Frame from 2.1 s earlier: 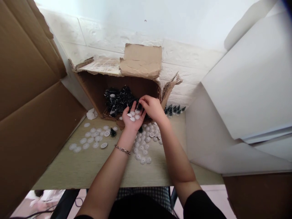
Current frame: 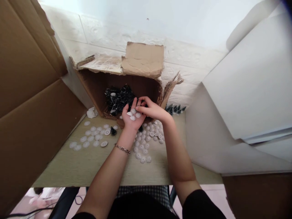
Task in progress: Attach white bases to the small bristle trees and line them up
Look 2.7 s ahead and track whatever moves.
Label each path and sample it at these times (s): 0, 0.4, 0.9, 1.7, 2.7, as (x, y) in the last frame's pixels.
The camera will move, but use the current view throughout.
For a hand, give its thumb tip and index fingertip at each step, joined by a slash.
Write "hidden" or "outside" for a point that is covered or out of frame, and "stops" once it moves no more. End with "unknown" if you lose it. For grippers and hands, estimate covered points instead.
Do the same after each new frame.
small green bristle tree: (142, 106) (143, 106) (163, 114) (184, 112) (180, 115)
right hand: (138, 109)/(139, 100) (136, 109)/(140, 95) (164, 111)/(154, 93) (184, 102)/(186, 103) (183, 110)/(185, 113)

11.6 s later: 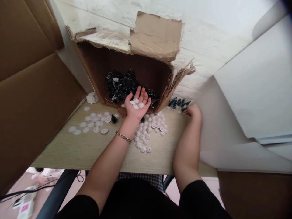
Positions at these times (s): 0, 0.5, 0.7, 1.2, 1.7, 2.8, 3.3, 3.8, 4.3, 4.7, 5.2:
handful of white round bases: (137, 104) (137, 104) (137, 104) (137, 104) (137, 104) (137, 103) (135, 104) (130, 102) (126, 100) (127, 101) (129, 102)
small green bristle tree: (184, 109) (183, 109) (183, 110) (183, 109) (182, 110) (184, 104) stops
small green bristle tree: (142, 119) (142, 119) (142, 119) (142, 119) (142, 119) (142, 119) (142, 119) (142, 119) (142, 119) (146, 120) (149, 120)
left hand: (133, 93)/(140, 87) (133, 93)/(140, 87) (133, 93)/(140, 87) (133, 93)/(140, 87) (133, 93)/(139, 87) (132, 93)/(139, 87) (132, 93)/(138, 87) (126, 91)/(132, 86) (120, 90)/(127, 84) (122, 91)/(129, 85) (123, 91)/(129, 86)

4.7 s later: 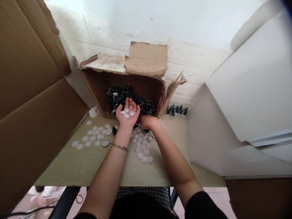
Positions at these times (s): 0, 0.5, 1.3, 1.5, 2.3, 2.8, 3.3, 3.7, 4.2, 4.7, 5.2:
handful of white round bases: (127, 113) (128, 114) (129, 113) (129, 113) (131, 113) (135, 114) (135, 114) (135, 114) (136, 114) (137, 114) (138, 115)
small green bristle tree: (146, 130) (149, 130) hidden hidden (149, 106) (139, 107) (138, 106) (138, 106) (139, 106) (140, 108) (142, 107)
small green bristle tree: (136, 127) (136, 127) hidden hidden (151, 107) (145, 107) (145, 105) (146, 104) (147, 104) (148, 105) (150, 105)
left hand: (122, 104)/(128, 98) (123, 105)/(128, 99) (124, 104)/(129, 99) (124, 104)/(129, 99) (126, 104)/(133, 97) (130, 103)/(138, 99) (130, 103)/(138, 98) (131, 103)/(139, 98) (133, 102)/(140, 97) (135, 104)/(141, 100) (137, 104)/(142, 103)

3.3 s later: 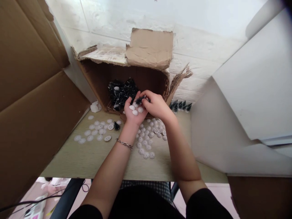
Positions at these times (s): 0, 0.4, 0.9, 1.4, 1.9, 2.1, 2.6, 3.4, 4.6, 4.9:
left hand: (132, 97)/(140, 92) (132, 97)/(141, 92) (134, 97)/(141, 91) (136, 98)/(143, 94) (138, 99)/(144, 98) (139, 99)/(143, 98) (139, 100)/(143, 99) (139, 100)/(142, 99) (135, 99)/(140, 97) (133, 99)/(139, 96)
right hand: (147, 100)/(140, 98) (149, 100)/(141, 97) (150, 100)/(142, 97) (151, 101)/(143, 99) (151, 101)/(144, 98) (152, 100)/(144, 98) (149, 101)/(142, 99) (147, 101)/(140, 99) (141, 99)/(139, 94) (150, 94)/(145, 98)

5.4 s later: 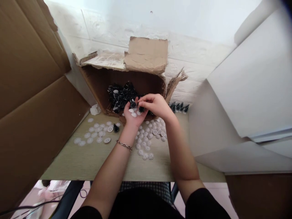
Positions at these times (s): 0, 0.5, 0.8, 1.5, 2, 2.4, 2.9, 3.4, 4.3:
small green bristle tree: (141, 108) (140, 107) (139, 107) (140, 108) (139, 108) (139, 110) (139, 112) (168, 112) (169, 110)
right hand: (141, 103)/(139, 103) (140, 102)/(137, 103) (140, 103)/(137, 103) (140, 102)/(138, 102) (139, 103)/(137, 103) (140, 106)/(137, 107) (139, 112)/(138, 108) (168, 115)/(168, 110) (170, 109)/(172, 114)

